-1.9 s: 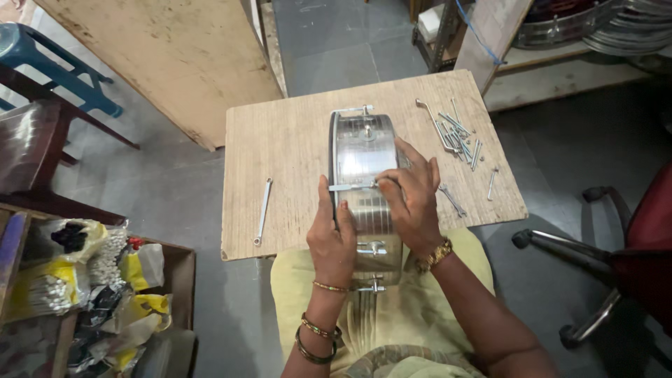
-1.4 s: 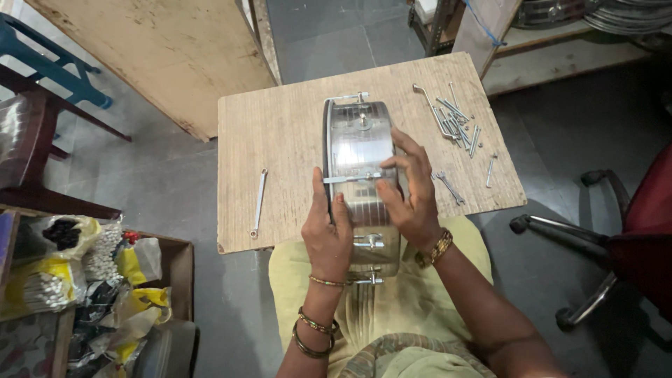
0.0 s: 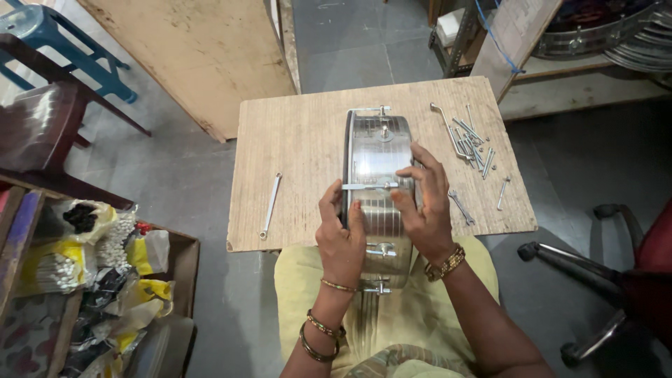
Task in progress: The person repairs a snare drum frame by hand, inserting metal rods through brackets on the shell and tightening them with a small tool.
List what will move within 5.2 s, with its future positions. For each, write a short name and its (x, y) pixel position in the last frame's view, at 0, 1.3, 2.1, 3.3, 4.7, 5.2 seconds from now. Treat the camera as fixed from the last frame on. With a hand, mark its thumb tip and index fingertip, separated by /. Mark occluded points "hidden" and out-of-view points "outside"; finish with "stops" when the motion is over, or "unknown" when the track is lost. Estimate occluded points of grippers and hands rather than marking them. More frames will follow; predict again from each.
left hand: (355, 199)/(336, 177) (355, 204)/(336, 183) (356, 203)/(339, 181) (351, 157)/(331, 139) (336, 155)/(327, 136) (339, 163)/(332, 147)
right hand: (393, 190)/(399, 177) (391, 189)/(391, 186) (395, 186)/(394, 181) (465, 208)/(467, 196) (499, 205)/(496, 201) (496, 198)/(499, 196)

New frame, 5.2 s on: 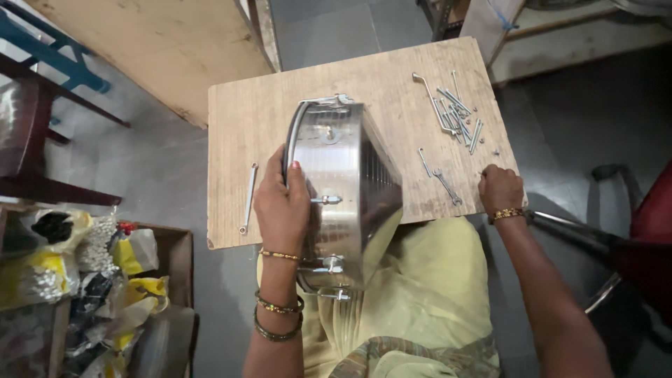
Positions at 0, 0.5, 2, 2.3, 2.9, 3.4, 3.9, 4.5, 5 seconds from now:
steel snare drum: (338, 195) (336, 204) (335, 208) (334, 209) (334, 211) (330, 213) (335, 217) (339, 211) (337, 211)
metal hooked tension rod: hidden (370, 115) hidden hidden hidden (313, 154) (316, 171) (305, 184) (297, 197)
left hand: (294, 167)/(287, 147) (295, 176)/(285, 153) (304, 176)/(291, 154) (305, 177)/(292, 155) (304, 180)/(277, 143) (302, 186)/(280, 147) (305, 204)/(275, 169) (298, 217)/(261, 185) (287, 227)/(259, 199)
right hand: (481, 178)/(484, 176) (363, 105)/(353, 83) (306, 140)/(299, 135) (301, 138)/(301, 133) (314, 138)/(311, 136) (343, 161)/(342, 146) (345, 173)/(340, 156) (460, 184)/(464, 177) (493, 150)/(496, 143)

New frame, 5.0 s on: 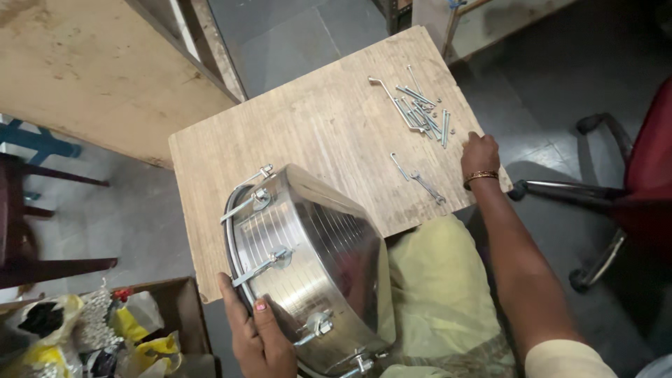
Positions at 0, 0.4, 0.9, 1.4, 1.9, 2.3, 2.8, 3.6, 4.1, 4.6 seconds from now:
steel snare drum: (309, 268) (303, 270) (299, 290) (295, 299) (301, 310) (304, 306) stops
metal hooked tension rod: (259, 269) (261, 259) (254, 266) (256, 268) (276, 272) (284, 268) (279, 272) (280, 276) (287, 271) (286, 273)
left hand: (257, 303)/(221, 277) (258, 297)/(219, 269) (251, 303)/(207, 274) (256, 300)/(206, 276) (272, 306)/(219, 284) (278, 304)/(230, 277) (271, 311)/(218, 286) (273, 315)/(217, 289) (282, 313)/(231, 282) (277, 315)/(225, 285)
right hand: (468, 144)/(470, 135) (469, 136)/(471, 135) (465, 152)/(474, 152) (415, 180)/(410, 173) (320, 260)/(311, 249) (324, 253)/(314, 242) (317, 253)/(309, 241) (316, 258)/(318, 242) (326, 250)/(323, 239) (325, 256)/(324, 242)

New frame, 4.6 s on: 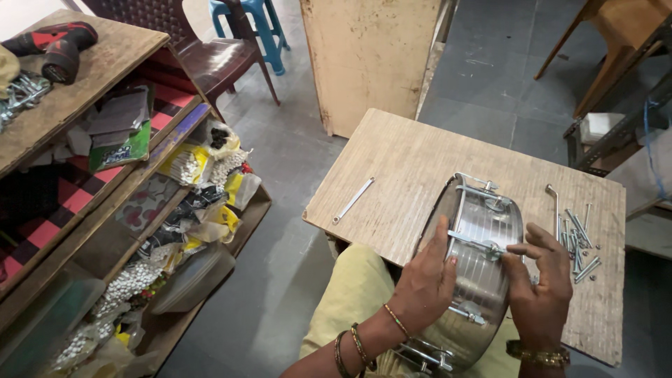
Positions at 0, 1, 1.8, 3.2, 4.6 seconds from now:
steel snare drum: (467, 271) (472, 274) (479, 274) (479, 276) (483, 271)
left hand: (453, 261)/(439, 213) (453, 259)/(442, 214) (457, 260)/(449, 215) (460, 264)/(453, 224) (460, 266)/(457, 226)

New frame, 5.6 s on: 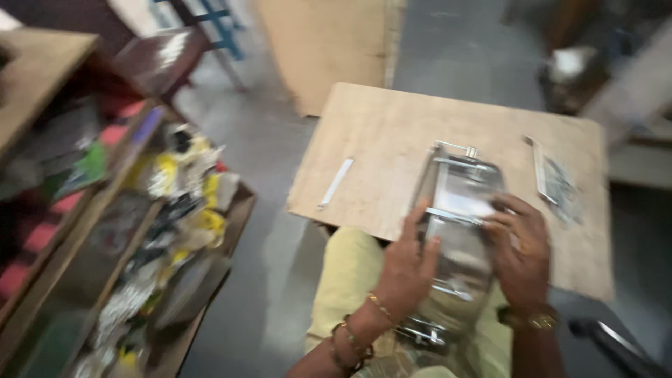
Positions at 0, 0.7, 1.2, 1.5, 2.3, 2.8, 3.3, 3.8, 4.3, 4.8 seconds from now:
steel snare drum: (454, 244) (449, 221) (437, 239) (435, 247) (452, 242) (458, 240) (452, 235) (425, 245) (413, 258) (426, 247)
metal hooked tension rod: (454, 216) (462, 216) (433, 216) (427, 227) (431, 219) (437, 219) (442, 214) (408, 229) (387, 260) (384, 285)
left hand: (437, 240)/(424, 200) (428, 247)/(412, 212) (412, 242)/(397, 202) (405, 254)/(391, 216) (404, 243)/(394, 208) (408, 244)/(399, 208) (422, 237)/(413, 200) (412, 240)/(399, 201) (398, 266)/(385, 232) (394, 301)/(381, 266)
right hand: (491, 223)/(489, 217) (489, 196)/(491, 194) (464, 227)/(469, 214) (457, 236)/(460, 227) (469, 232)/(475, 226) (471, 234)/(478, 223) (474, 226)/(476, 218) (476, 245)/(463, 238) (450, 262)/(436, 259) (477, 208)/(461, 203)

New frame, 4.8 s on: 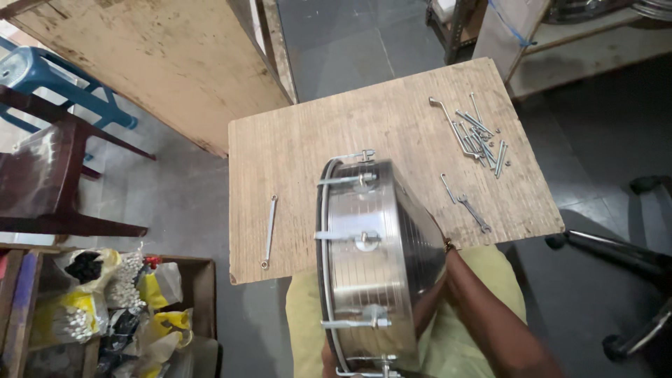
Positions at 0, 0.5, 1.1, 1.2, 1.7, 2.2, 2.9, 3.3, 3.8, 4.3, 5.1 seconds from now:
steel snare drum: (378, 262) (379, 249) (383, 232) (370, 225) (362, 215) (360, 219) (367, 224) (372, 222) (361, 219) (360, 218) (366, 233)
small open-ended wrench: (475, 214) (475, 214) (475, 214) (475, 214) (470, 204) (474, 209) (488, 227) (487, 262) (400, 269) (389, 268) (418, 279)
metal hooked tension rod: (353, 323) (377, 345) hidden hidden hidden hidden hidden hidden hidden hidden hidden
left hand: (360, 350)/(337, 313) (374, 338)/(354, 311) (383, 304)/(375, 277) (362, 290)/(356, 263) (341, 266)/(325, 239) (337, 263)/(323, 235) (344, 235)/(333, 210) (367, 238)/(360, 226) (365, 236)/(359, 225) (374, 240)/(327, 205) (375, 259)/(328, 224)
right hand: (413, 193)/(397, 193) (421, 194)/(405, 196) (434, 202)/(424, 197) (430, 212)/(424, 205) (467, 212)/(470, 206) (473, 214)/(477, 205) (496, 211)/(494, 198) (502, 241)/(519, 207) (424, 257)/(428, 254) (422, 275)/(421, 291) (442, 251)/(453, 247)

